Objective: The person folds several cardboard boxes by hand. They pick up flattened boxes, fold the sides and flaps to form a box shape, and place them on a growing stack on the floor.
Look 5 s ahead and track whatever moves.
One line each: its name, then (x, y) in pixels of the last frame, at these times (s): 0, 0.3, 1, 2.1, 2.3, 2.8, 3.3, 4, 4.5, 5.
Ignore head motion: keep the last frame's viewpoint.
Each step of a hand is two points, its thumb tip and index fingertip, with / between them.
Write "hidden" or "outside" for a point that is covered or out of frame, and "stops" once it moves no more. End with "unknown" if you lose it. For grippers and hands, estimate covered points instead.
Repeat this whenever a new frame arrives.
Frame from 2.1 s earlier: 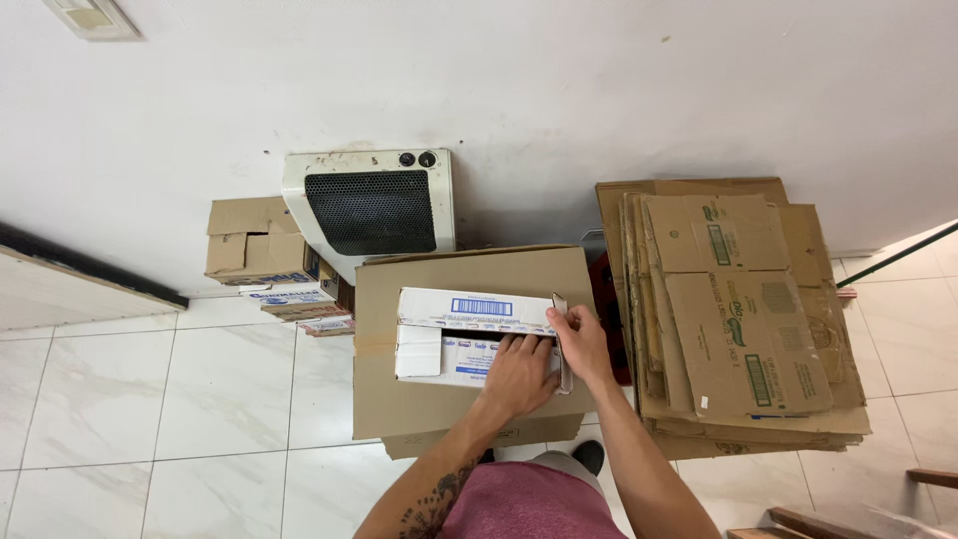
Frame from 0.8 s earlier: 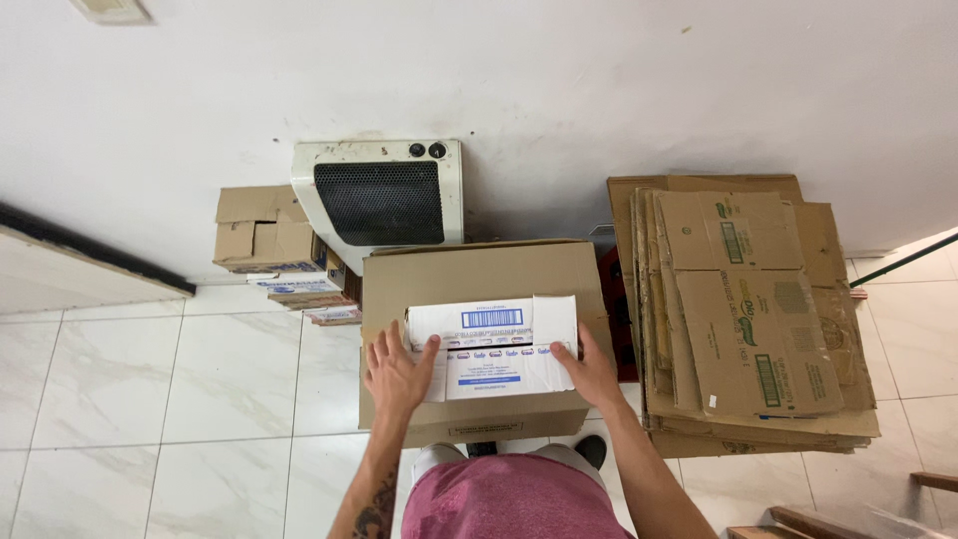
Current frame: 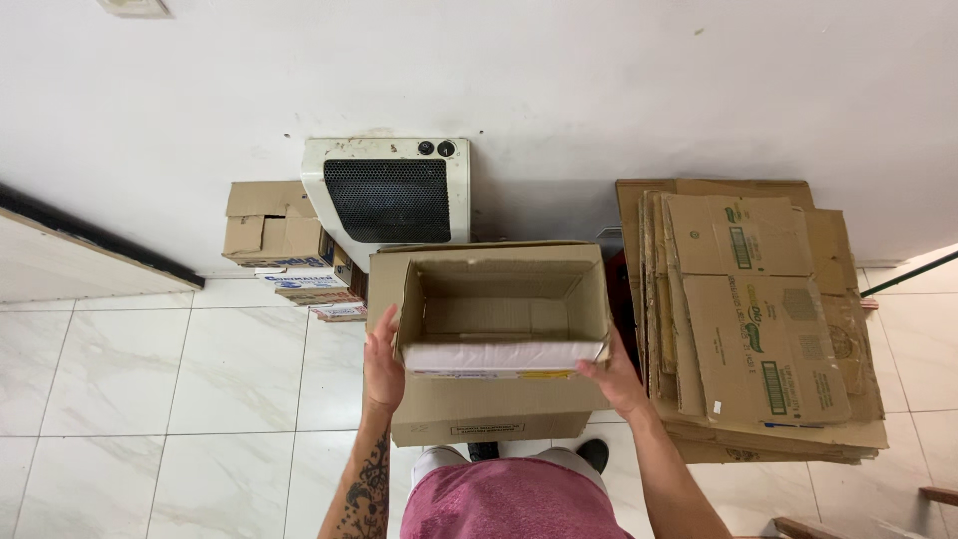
small white cardboard box: (503, 317) (501, 345) (494, 336) (502, 349) (501, 350) (502, 350) (503, 352) (455, 383) (337, 463) (184, 487)
left hand: (368, 334)/(398, 309) (404, 347)/(414, 330) (421, 323)/(439, 287) (450, 329)/(424, 315) (451, 334)/(428, 318) (453, 340)/(431, 320) (463, 355)/(432, 340) (402, 428)/(365, 401) (254, 528)/(263, 512) outside
right hand: (574, 357)/(598, 319) (557, 394)/(584, 350) (554, 399)/(567, 395) (580, 330)/(582, 336) (590, 333)/(585, 338) (557, 333)/(570, 336) (561, 339)/(569, 353) (533, 384)/(536, 345) (402, 445)/(410, 389) (255, 456)/(267, 418)

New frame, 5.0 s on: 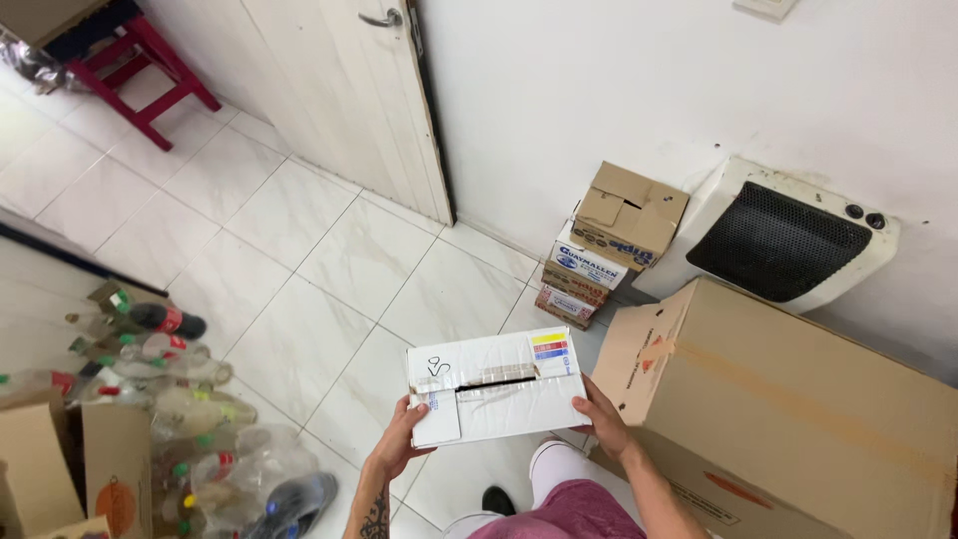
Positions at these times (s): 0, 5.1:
small white cardboard box: (495, 385) (586, 280)
left hand: (426, 402)/(425, 394) outside

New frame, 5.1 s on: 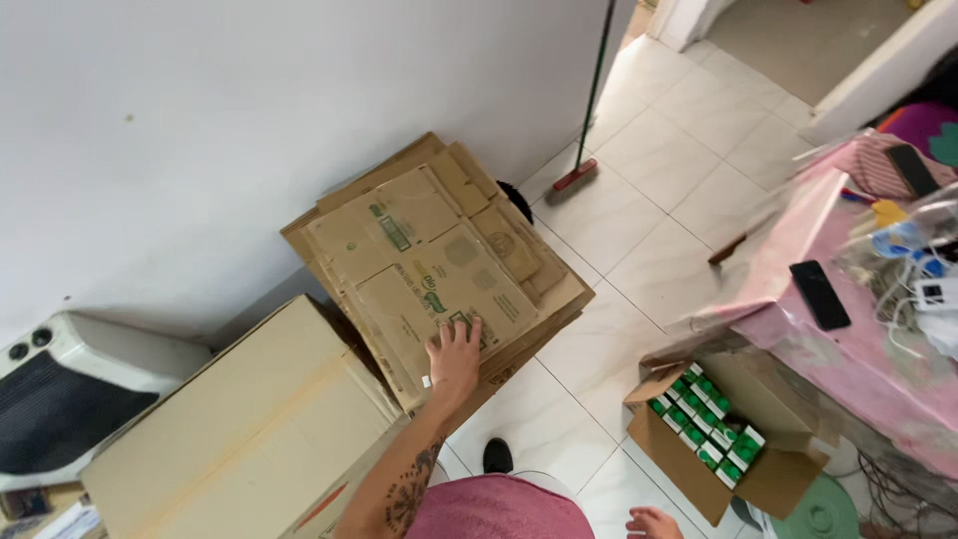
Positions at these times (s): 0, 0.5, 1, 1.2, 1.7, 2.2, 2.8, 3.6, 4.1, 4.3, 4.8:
brown cardboard box with green print: (424, 274) (302, 383) (213, 485) (220, 472) (221, 468) (202, 448) (171, 468) (204, 464) (210, 464) (211, 469) (217, 467)
left hand: (467, 365)/(471, 318) (239, 454)/(259, 437) outside outside outside/(61, 534) (72, 496)/(55, 475) (81, 499)/(76, 455) (92, 457)/(119, 463) (127, 475)/(109, 460) (144, 480)/(126, 456) (145, 485)/(128, 481)

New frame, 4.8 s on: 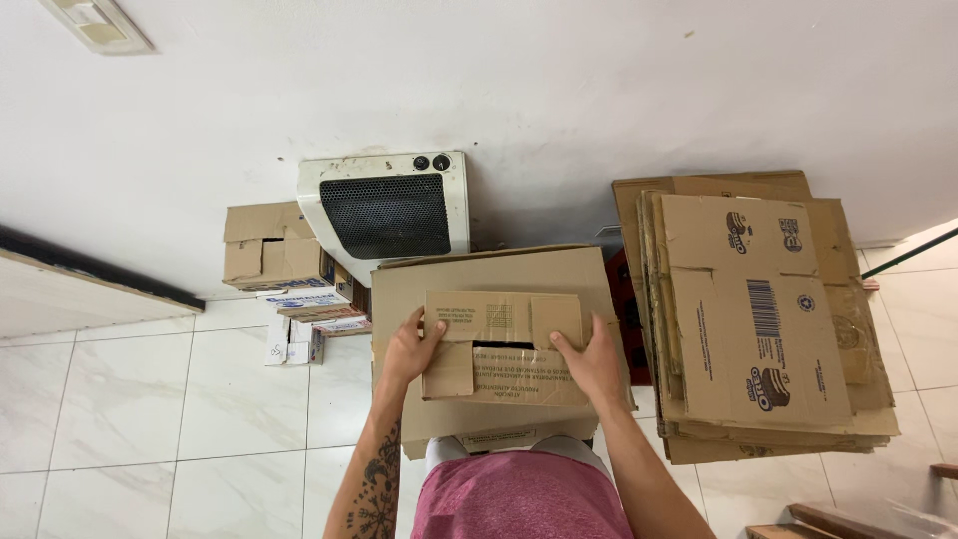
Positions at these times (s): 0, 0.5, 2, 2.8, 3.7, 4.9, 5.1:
brown cardboard box with green print: (503, 346) (512, 292) (502, 345) (508, 353) (506, 353) (441, 417) (379, 441)
left hand: (445, 319)/(422, 304) (400, 319)/(409, 298) (450, 316)/(456, 294) (464, 323)/(449, 320) (464, 336)/(437, 331) (390, 469)/(363, 447) (345, 503)/(326, 490)
right hand: (553, 333)/(580, 317) (617, 323)/(594, 308) (548, 366)/(565, 344) (563, 331)/(574, 336) (542, 363)/(569, 339) (494, 382)/(501, 358) (420, 407)/(437, 370)

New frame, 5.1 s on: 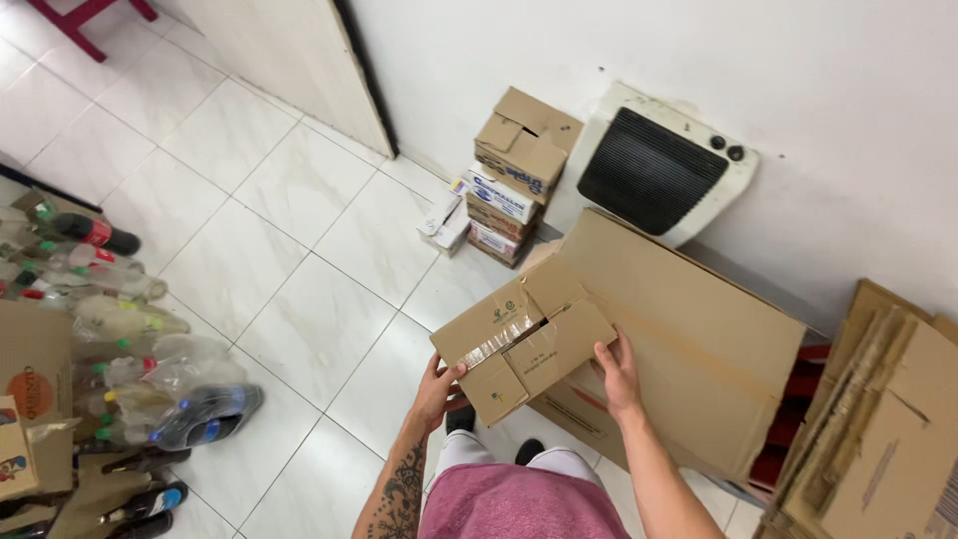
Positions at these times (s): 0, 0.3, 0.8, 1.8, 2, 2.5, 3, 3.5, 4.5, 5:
small white cardboard box: (445, 222) (445, 222) (445, 222) (445, 222) (445, 222) (452, 209) (455, 217) (446, 212) (448, 197) (452, 197)
brown cardboard box with green print: (524, 337) (424, 284) (391, 219) (385, 176) (399, 187) (406, 190) (414, 197) (413, 194) (437, 197) (438, 195)
left hand: (468, 362)/(445, 344) (395, 323)/(377, 324) (362, 260)/(363, 262) (349, 191)/(346, 198) (363, 201)/(362, 206) (378, 205)/(374, 206) (391, 211)/(387, 211) (392, 212)/(390, 197) (423, 227)/(434, 211) (426, 225)/(435, 208)
right hand: (593, 333)/(610, 318) (502, 324)/(505, 323) (401, 268)/(418, 279) (372, 264)/(375, 271) (391, 273)/(395, 283) (437, 220)/(457, 241) (444, 223)/(465, 238) (437, 221)/(461, 229) (447, 211)/(466, 223) (446, 220)/(459, 236)

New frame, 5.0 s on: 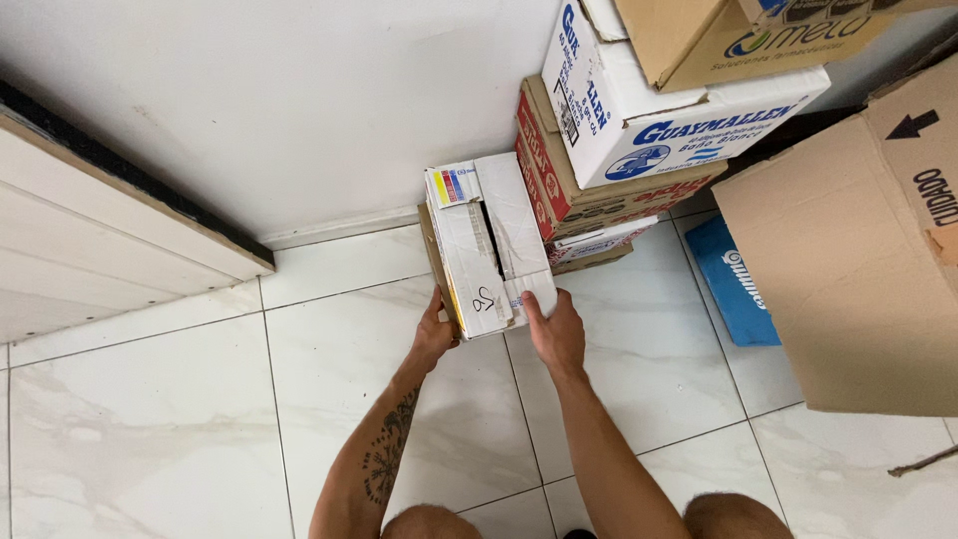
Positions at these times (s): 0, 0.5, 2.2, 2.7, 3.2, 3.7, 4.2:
small white cardboard box: (488, 243) (490, 241) (534, 213) stops
brown cardboard box with green print: (433, 262) (435, 261) (514, 297) stops
left hand: (461, 325)/(437, 286) (455, 326)/(439, 282) outside outside outside unknown

